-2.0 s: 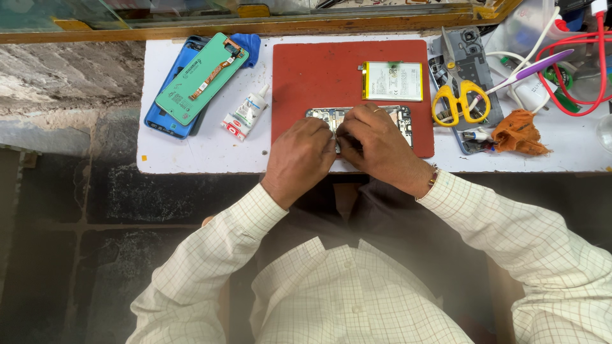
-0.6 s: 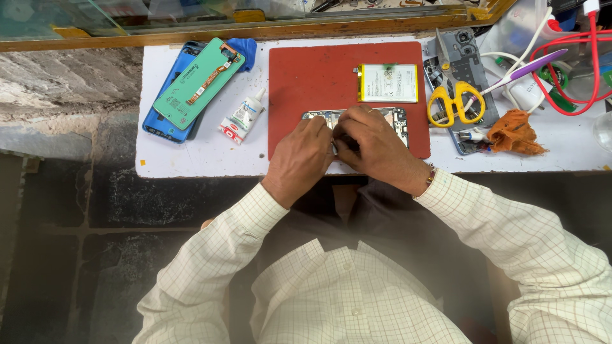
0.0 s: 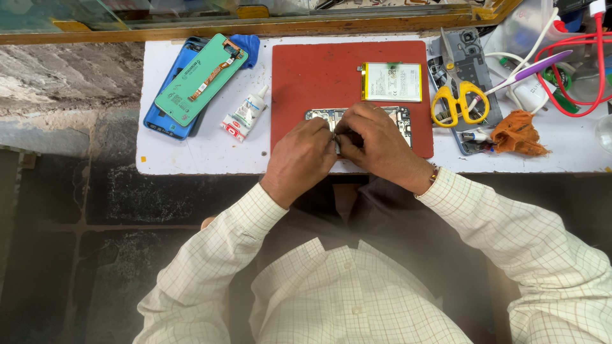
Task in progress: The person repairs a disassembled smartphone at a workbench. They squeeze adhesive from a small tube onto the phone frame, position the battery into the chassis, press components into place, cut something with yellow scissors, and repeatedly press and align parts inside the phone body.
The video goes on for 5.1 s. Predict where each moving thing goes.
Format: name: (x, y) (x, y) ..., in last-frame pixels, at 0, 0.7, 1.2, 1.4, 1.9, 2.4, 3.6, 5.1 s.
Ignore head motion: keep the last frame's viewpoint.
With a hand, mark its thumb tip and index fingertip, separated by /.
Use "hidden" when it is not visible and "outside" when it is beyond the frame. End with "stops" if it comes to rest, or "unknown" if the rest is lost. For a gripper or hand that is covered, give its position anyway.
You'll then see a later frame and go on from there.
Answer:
opened smartphone chassis: (358, 131) (358, 131) (358, 131) (358, 131) (358, 131) (358, 131) (382, 143) (404, 173)
left hand: (332, 143)/(327, 142) (327, 140)/(325, 133) (317, 123)/(313, 119) (275, 119)/(273, 118) (210, 118)/(216, 110) (252, 110)/(228, 88) (293, 210)/(283, 199) (342, 203)/(340, 179)
right hand: (343, 143)/(343, 133) (344, 144)/(346, 137) (344, 144)/(344, 134) (344, 143)/(345, 134) (349, 138)/(349, 129) (358, 136)/(359, 125) (382, 187)/(405, 129) (417, 204)/(398, 158)

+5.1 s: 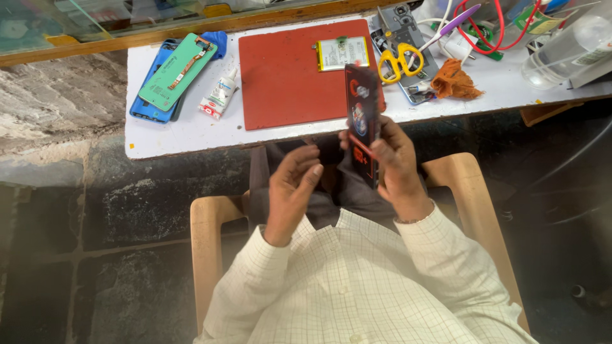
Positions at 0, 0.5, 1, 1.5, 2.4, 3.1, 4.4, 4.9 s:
opened smartphone chassis: (363, 124) (337, 100) (332, 102) stops
left hand: (318, 167)/(314, 148) (300, 129)/(279, 87) (317, 121)/(310, 110) (313, 118)/(308, 116) (314, 117)/(313, 102) (309, 103)/(316, 82) (326, 140)/(310, 114) (326, 145)/(309, 115)
right hand: (376, 146)/(359, 117) (339, 129)/(332, 75) (354, 114)/(354, 82) (349, 113)/(343, 101) (329, 117)/(328, 98) (330, 118)/(331, 107) (333, 118)/(326, 113) (329, 120)/(324, 113)

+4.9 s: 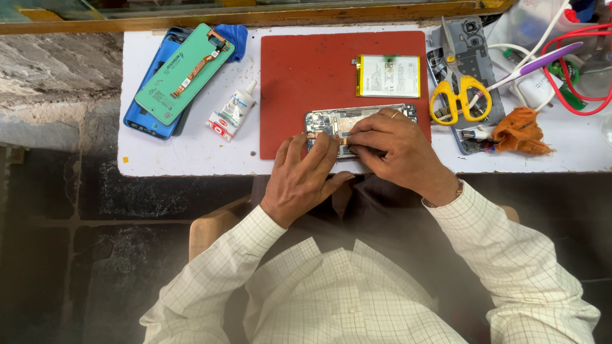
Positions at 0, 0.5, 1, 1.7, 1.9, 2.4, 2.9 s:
right hand: (356, 149)/(352, 142) (356, 145)/(355, 137) (355, 149)/(352, 142) (356, 150)/(352, 143) (358, 148)/(353, 140) (391, 167)/(383, 144) (371, 165)/(361, 145)

